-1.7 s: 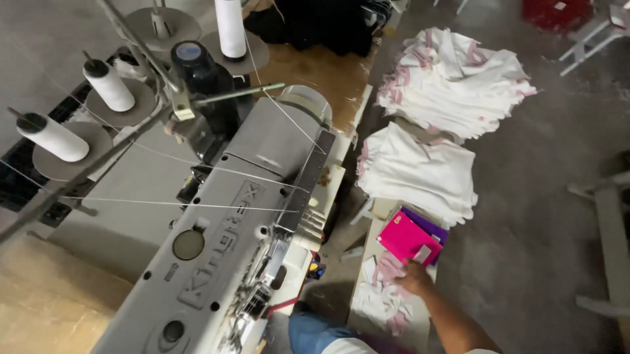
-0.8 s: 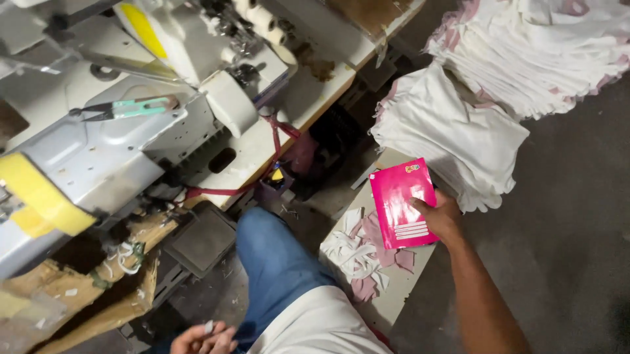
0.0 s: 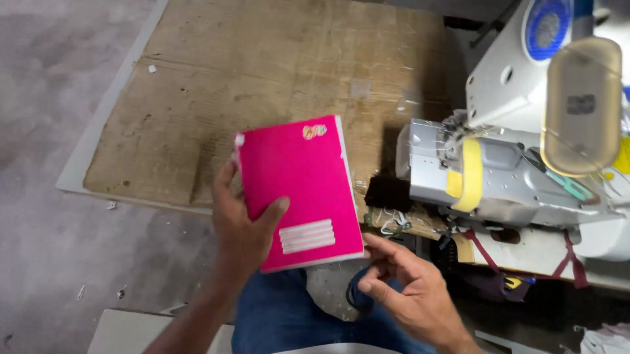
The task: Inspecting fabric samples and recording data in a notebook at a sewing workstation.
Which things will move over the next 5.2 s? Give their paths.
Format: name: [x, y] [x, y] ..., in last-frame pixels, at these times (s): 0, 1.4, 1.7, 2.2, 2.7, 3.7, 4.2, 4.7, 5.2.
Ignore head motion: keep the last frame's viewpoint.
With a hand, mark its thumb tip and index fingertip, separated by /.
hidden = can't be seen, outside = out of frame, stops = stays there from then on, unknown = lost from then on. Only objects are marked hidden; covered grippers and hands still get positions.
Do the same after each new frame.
pink notebook: [298, 193] hidden hidden hidden hidden [318, 124] [294, 138] [245, 128] [245, 131]
small white fabric sample: [239, 140] hidden hidden hidden hidden hidden [228, 126] hidden hidden
left hand: [287, 198]/[241, 167] [360, 178]/[379, 152] unknown
right hand: [364, 283]/[364, 238] [428, 334]/[434, 319] outside/[475, 353] outside outside outside [410, 299]/[415, 288] [317, 223]/[319, 211] [294, 206]/[298, 186]

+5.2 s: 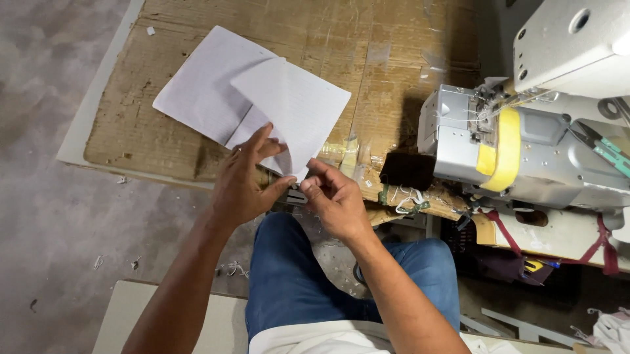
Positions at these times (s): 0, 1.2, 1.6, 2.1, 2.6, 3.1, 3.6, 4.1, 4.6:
pink notebook: [252, 101] [266, 106] [270, 99] [312, 112] [305, 114] [307, 120] [302, 119] [301, 121] [311, 126]
teal thread snips: [602, 148] [602, 148] [602, 148] [602, 148] [602, 148] [620, 143] outside outside [404, 210]
metal tweezers: outside outside outside outside outside outside outside outside [378, 168]
left hand: [295, 178]/[272, 126] [333, 159]/[318, 102] [303, 160]/[315, 134] [364, 158]/[372, 129] [351, 113]/[356, 69] [386, 131]/[378, 69] [386, 121]/[369, 61] [384, 125]/[373, 71] [309, 57]/[302, 42]
right hand: [305, 184]/[310, 162] [353, 109]/[366, 91] [361, 123]/[367, 106] [471, 311]/[481, 296] outside [616, 151]/[625, 126] outside outside [402, 205]/[399, 196]

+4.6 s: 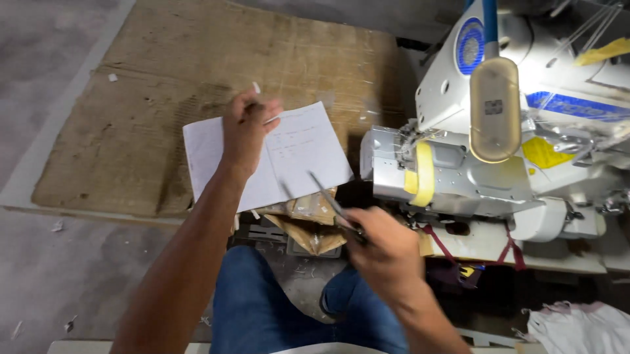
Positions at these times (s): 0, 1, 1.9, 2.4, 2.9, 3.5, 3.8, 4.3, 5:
teal thread snips: [350, 229] [386, 290] [374, 273] [376, 288] [371, 289] [361, 289] [359, 291] [357, 294] [338, 301]
small white fabric sample: [256, 88] [343, 272] [348, 272] [346, 290] [343, 297] [337, 304] [335, 305] [335, 307] [330, 288]
left hand: [264, 104]/[258, 92] [337, 281]/[341, 276] [343, 294]/[343, 268] [342, 279]/[341, 283] [340, 293]/[339, 305] [329, 298]/[334, 309] [327, 299]/[331, 309] [333, 307]/[333, 313] [327, 293]/[328, 295]
right hand: [349, 225]/[346, 217] [380, 293]/[373, 266] [352, 278]/[358, 266] [351, 295]/[356, 285] [347, 297]/[352, 286] [343, 300]/[347, 292] [341, 302]/[344, 294] [339, 303]/[341, 295] [346, 309]/[340, 296]

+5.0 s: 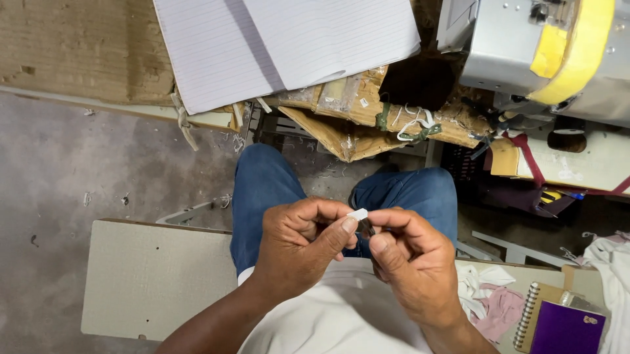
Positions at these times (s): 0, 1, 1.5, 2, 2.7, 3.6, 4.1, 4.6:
teal thread snips: [367, 226] [412, 203] [388, 238] [374, 227] [371, 225] [377, 248] [376, 251] [384, 235]
small white fabric sample: [358, 214] [350, 219] [358, 235] [360, 216] [359, 220] [355, 246] [354, 249] [350, 245]
left hand: [353, 223]/[355, 222] [351, 226]/[350, 229] [360, 241]/[357, 245] [363, 224]/[362, 226] [364, 226]/[361, 228] [349, 252]/[347, 259] [345, 256]/[343, 262] [347, 251]/[342, 258]
right hand: [377, 241]/[371, 221] [418, 213]/[415, 193] [386, 247]/[381, 228] [380, 240]/[378, 221] [377, 235]/[374, 223] [375, 256]/[369, 238] [370, 258]/[366, 242] [378, 238]/[378, 228]

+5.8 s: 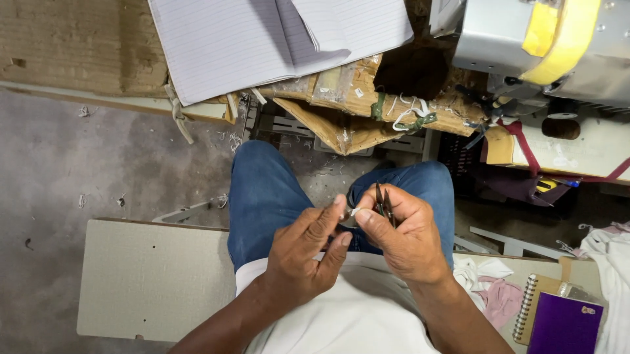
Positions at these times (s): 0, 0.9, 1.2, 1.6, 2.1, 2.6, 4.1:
teal thread snips: [384, 205] [380, 212] [376, 214] [353, 210] [351, 210] [361, 204] [412, 215]
small white fabric sample: [353, 211] [348, 214] [344, 213] [338, 204] [342, 204] [344, 200] [332, 195]
left hand: [345, 234]/[341, 202] [339, 217]/[338, 207] [339, 217]/[338, 219] [334, 207]/[336, 207] [336, 209]/[338, 207] [333, 204]/[345, 202] [326, 203]/[327, 197]
right hand: [360, 210]/[364, 219] [355, 215]/[358, 221] [352, 216]/[351, 214] [356, 218]/[349, 199] [350, 219]/[352, 207] [371, 207]/[368, 197] [397, 219]/[404, 204]

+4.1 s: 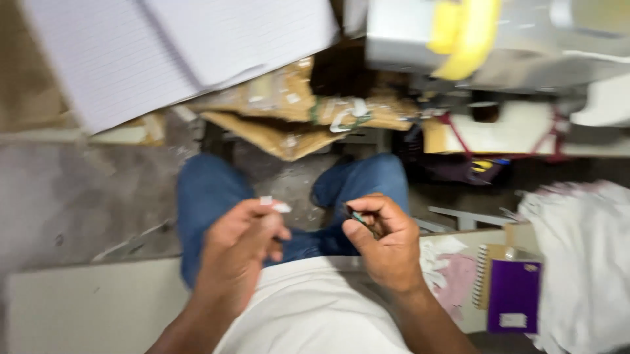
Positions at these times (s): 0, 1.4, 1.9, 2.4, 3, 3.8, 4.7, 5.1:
pink notebook: [182, 49] [182, 49] [182, 49] [182, 49] [193, 11] [203, 31] [199, 51] [198, 49]
teal thread snips: [360, 219] hidden hidden hidden outside hidden hidden hidden
metal tweezers: [224, 23] [224, 23] [224, 23] [224, 23] [224, 23] outside outside outside
small white fabric sample: [282, 207] [262, 207] [250, 209] [281, 209] [261, 136] outside [226, 37] [224, 40]
left hand: [276, 218]/[277, 210] [242, 230]/[269, 203] [188, 227]/[273, 216] [200, 190]/[242, 177] outside outside outside outside
right hand: [350, 222]/[356, 206] [417, 127]/[439, 107] [274, 217]/[255, 210] [288, 213]/[291, 211] [272, 155]/[277, 151] outside [227, 35]/[235, 37] [228, 34]/[232, 34]

